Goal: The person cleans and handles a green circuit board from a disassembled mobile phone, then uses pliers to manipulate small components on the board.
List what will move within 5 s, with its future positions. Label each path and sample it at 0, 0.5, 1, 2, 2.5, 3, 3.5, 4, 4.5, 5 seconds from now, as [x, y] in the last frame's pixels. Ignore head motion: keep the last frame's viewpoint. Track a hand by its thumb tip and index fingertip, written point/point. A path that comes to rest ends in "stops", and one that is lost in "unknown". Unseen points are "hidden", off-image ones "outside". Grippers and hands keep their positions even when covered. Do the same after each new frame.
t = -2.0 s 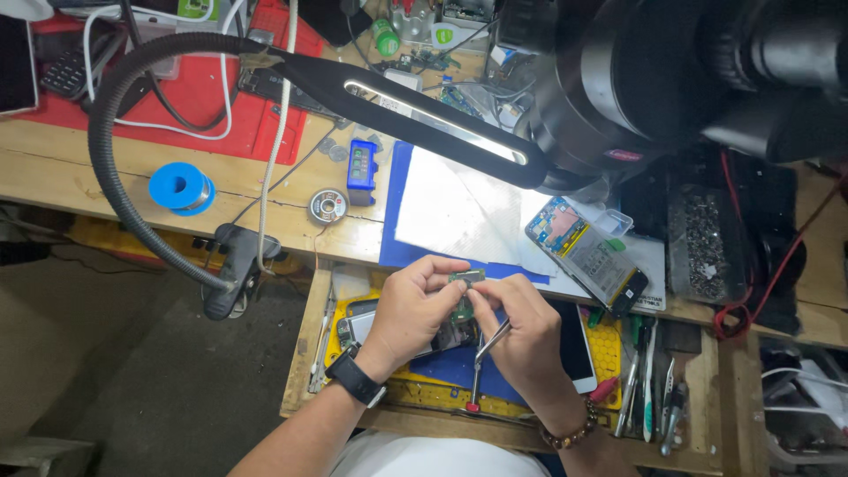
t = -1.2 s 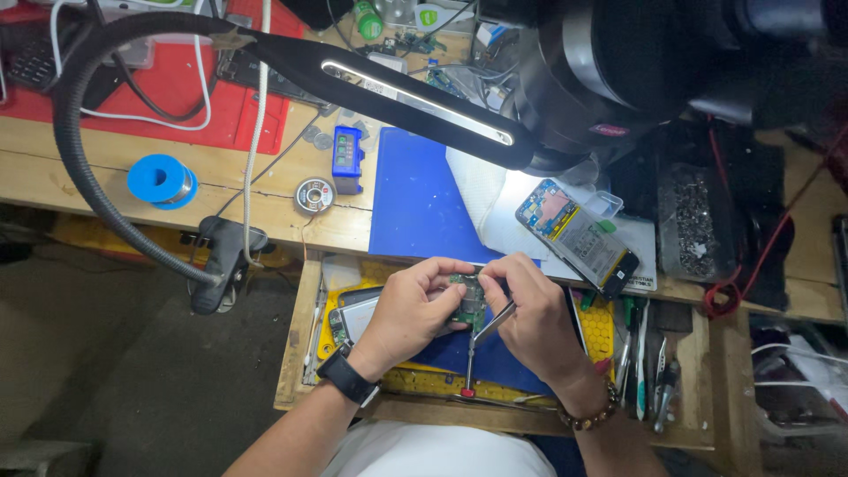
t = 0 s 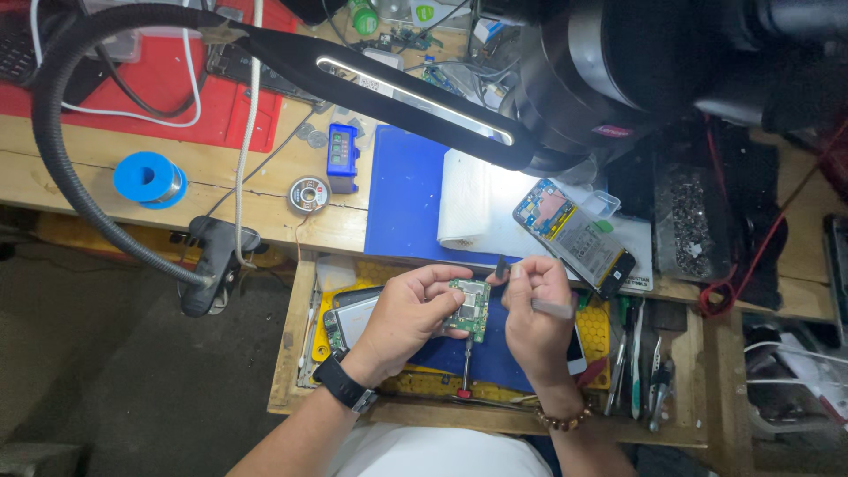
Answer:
green circuit board: [468, 307] [467, 300] [468, 298] [462, 274] [468, 271] [471, 270] [472, 272] stops
metal tweezers: [550, 309] [551, 417] [550, 426] [597, 293] [546, 287] [551, 285] [552, 283] [549, 285] stops
small black phone part: [502, 269] [524, 360] [524, 377] stops
left hand: [462, 292]/[473, 274] [453, 280]/[470, 271] [452, 276]/[470, 269] [449, 273]/[461, 242] [458, 282]/[457, 235] [456, 281]/[456, 247] stops
right hand: [513, 271]/[511, 269] [535, 372]/[539, 358] [532, 393]/[534, 380] [542, 285]/[523, 296] [486, 288]/[483, 282] [489, 287]/[486, 281] [491, 288]/[482, 278] [489, 293]/[481, 282] stops

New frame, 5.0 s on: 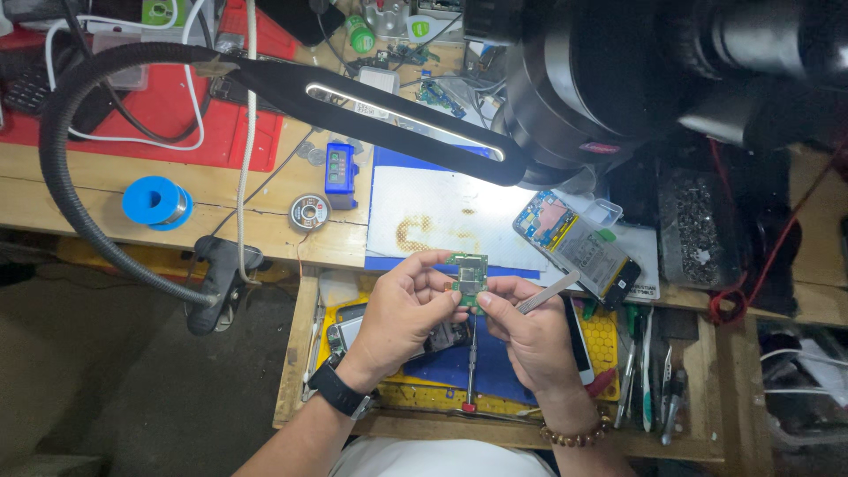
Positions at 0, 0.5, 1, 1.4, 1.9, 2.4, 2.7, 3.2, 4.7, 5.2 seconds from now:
green circuit board: [469, 282] [470, 283] [468, 280] [476, 278] [472, 276] [466, 263] [465, 263] [464, 263] stops
metal tweezers: [547, 293] [548, 295] [549, 291] [546, 309] [496, 358] [519, 319] [511, 321] [506, 324] [500, 328] [488, 341]
left hand: [455, 292]/[454, 257] [455, 289]/[454, 256] [451, 287]/[451, 254] [458, 292]/[454, 250] [451, 273]/[464, 263] [444, 261]/[456, 249] [439, 257]/[455, 248] [437, 257]/[455, 247] [433, 251]/[452, 245] [433, 249]/[449, 243]
right hand: [484, 299]/[477, 289] [484, 298]/[476, 290] [485, 299]/[475, 292] [484, 301]/[482, 290] [489, 298]/[488, 277] [485, 281]/[499, 256] [485, 279]/[498, 257] [486, 279]/[499, 259] [472, 285]/[494, 260] [470, 290]/[485, 277]

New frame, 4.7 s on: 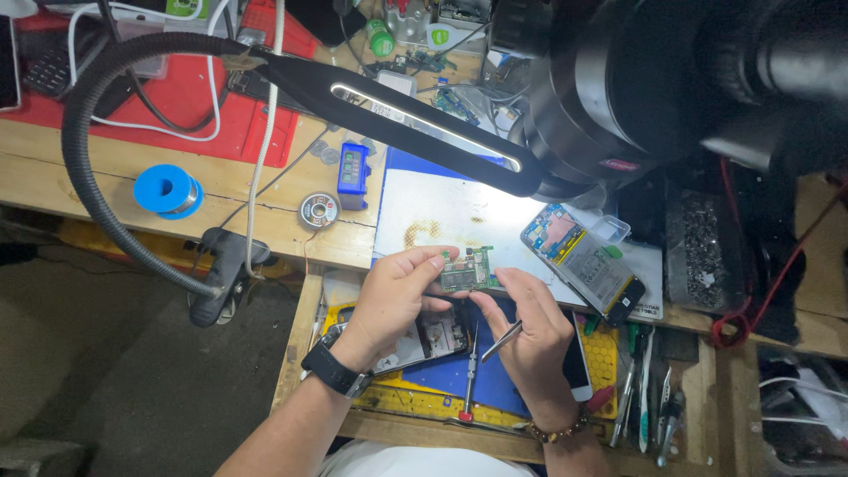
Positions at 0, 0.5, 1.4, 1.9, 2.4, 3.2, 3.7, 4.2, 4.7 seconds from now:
metal tweezers: [501, 342] [488, 355] [474, 355] [486, 356] [511, 343] [561, 298] [566, 297] [566, 296] [573, 286]
left hand: [439, 259]/[458, 254] [439, 257]/[455, 251] [443, 261]/[457, 254] [440, 260]/[459, 257] [442, 251]/[462, 255] [448, 261]/[463, 271] stops
right hand: [476, 296]/[500, 272] [474, 301]/[490, 289] [472, 299]/[481, 293] [475, 301]/[486, 296] [495, 287]/[501, 277] [506, 281]/[502, 269] stops

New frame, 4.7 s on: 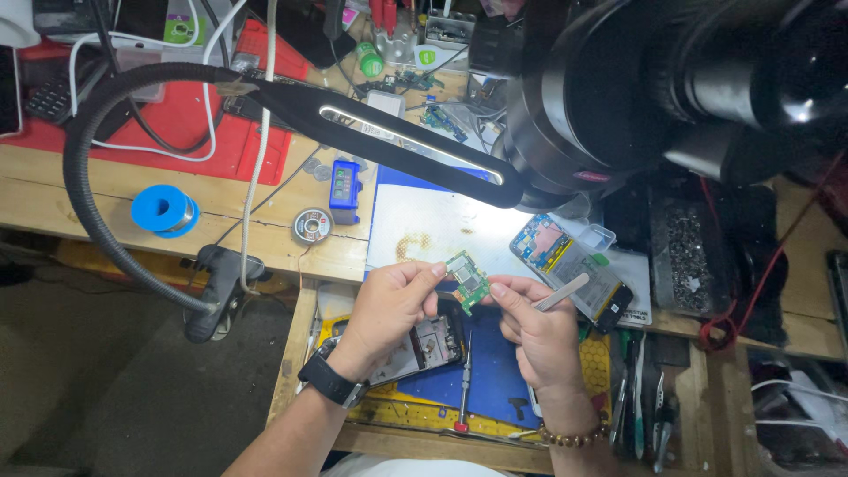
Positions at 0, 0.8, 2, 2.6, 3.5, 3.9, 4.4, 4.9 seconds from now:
green circuit board: [468, 281] [466, 280] [474, 253] stops
metal tweezers: [560, 293] [557, 302] [557, 290] [539, 304] [542, 282] [536, 279] [528, 282] [525, 283]
left hand: [441, 268]/[452, 285] [434, 271]/[451, 278] [458, 243]/[466, 225] [455, 258]/[464, 238] [456, 260]/[460, 238] stops
right hand: [500, 288]/[491, 281] [498, 291]/[491, 282] [545, 282]/[518, 283] [514, 296]/[516, 283] [521, 276]/[524, 266] [516, 278]/[519, 266] [506, 281]/[509, 268] [503, 280]/[507, 270]

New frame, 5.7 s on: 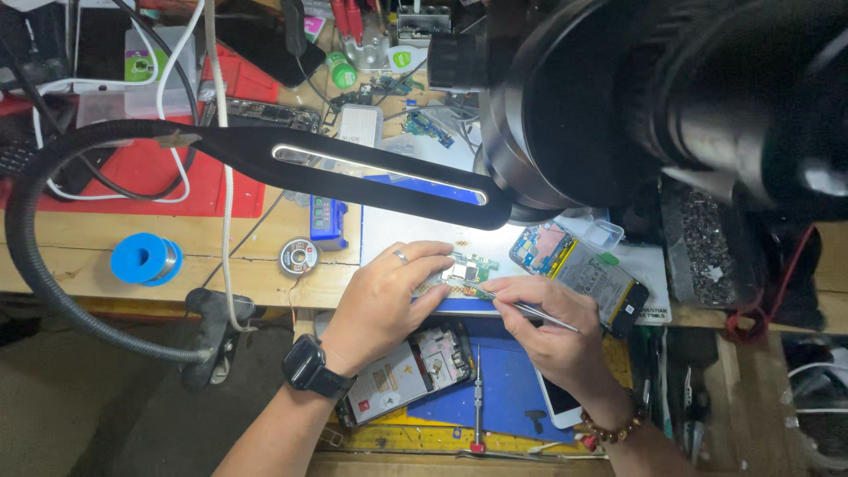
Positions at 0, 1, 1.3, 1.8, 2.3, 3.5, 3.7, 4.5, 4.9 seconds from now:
green circuit board: [468, 274] [466, 262] [467, 258] [463, 259] [467, 257] [464, 267] [471, 270] stops
metal tweezers: [530, 310] [506, 340] [517, 366] stops
green-handled pliers: [647, 333] [647, 333] [647, 333] [647, 333] [647, 333] [647, 333] [647, 333] [644, 361] [643, 372]
left hand: [443, 290]/[448, 263] [450, 279]/[452, 255] [450, 276]/[454, 250] [448, 278]/[452, 252] [452, 274]/[457, 250] [445, 285]/[444, 261] stops
right hand: [498, 307]/[501, 296] [506, 400]/[509, 370] [565, 431]/[583, 439] [685, 426]/[702, 421] [687, 385]/[698, 385] [641, 396]/[635, 397] [595, 417]/[606, 420] [593, 327]/[609, 338] [674, 406]/[678, 405]

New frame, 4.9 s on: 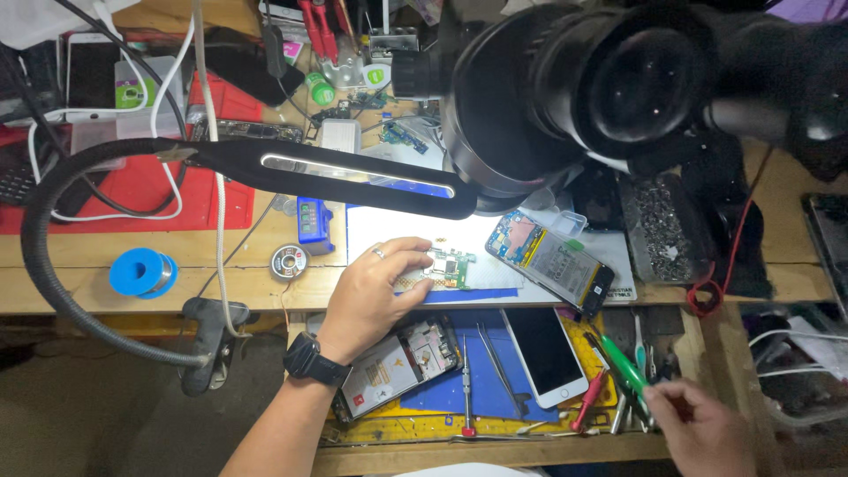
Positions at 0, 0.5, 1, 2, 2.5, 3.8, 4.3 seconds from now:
green-handled pliers: [623, 364] [596, 409] [507, 351] [510, 311] [507, 292] stops
left hand: [427, 284]/[426, 265] [426, 277]/[429, 255] [479, 369]/[481, 347] [429, 283]/[432, 260] [433, 277]/[434, 259] unknown
right hand: [653, 394]/[657, 394] [664, 423]/[638, 420] [550, 417]/[514, 387] [500, 344]/[510, 283] [502, 319]/[503, 269] [497, 317]/[498, 271] [495, 316]/[496, 273]

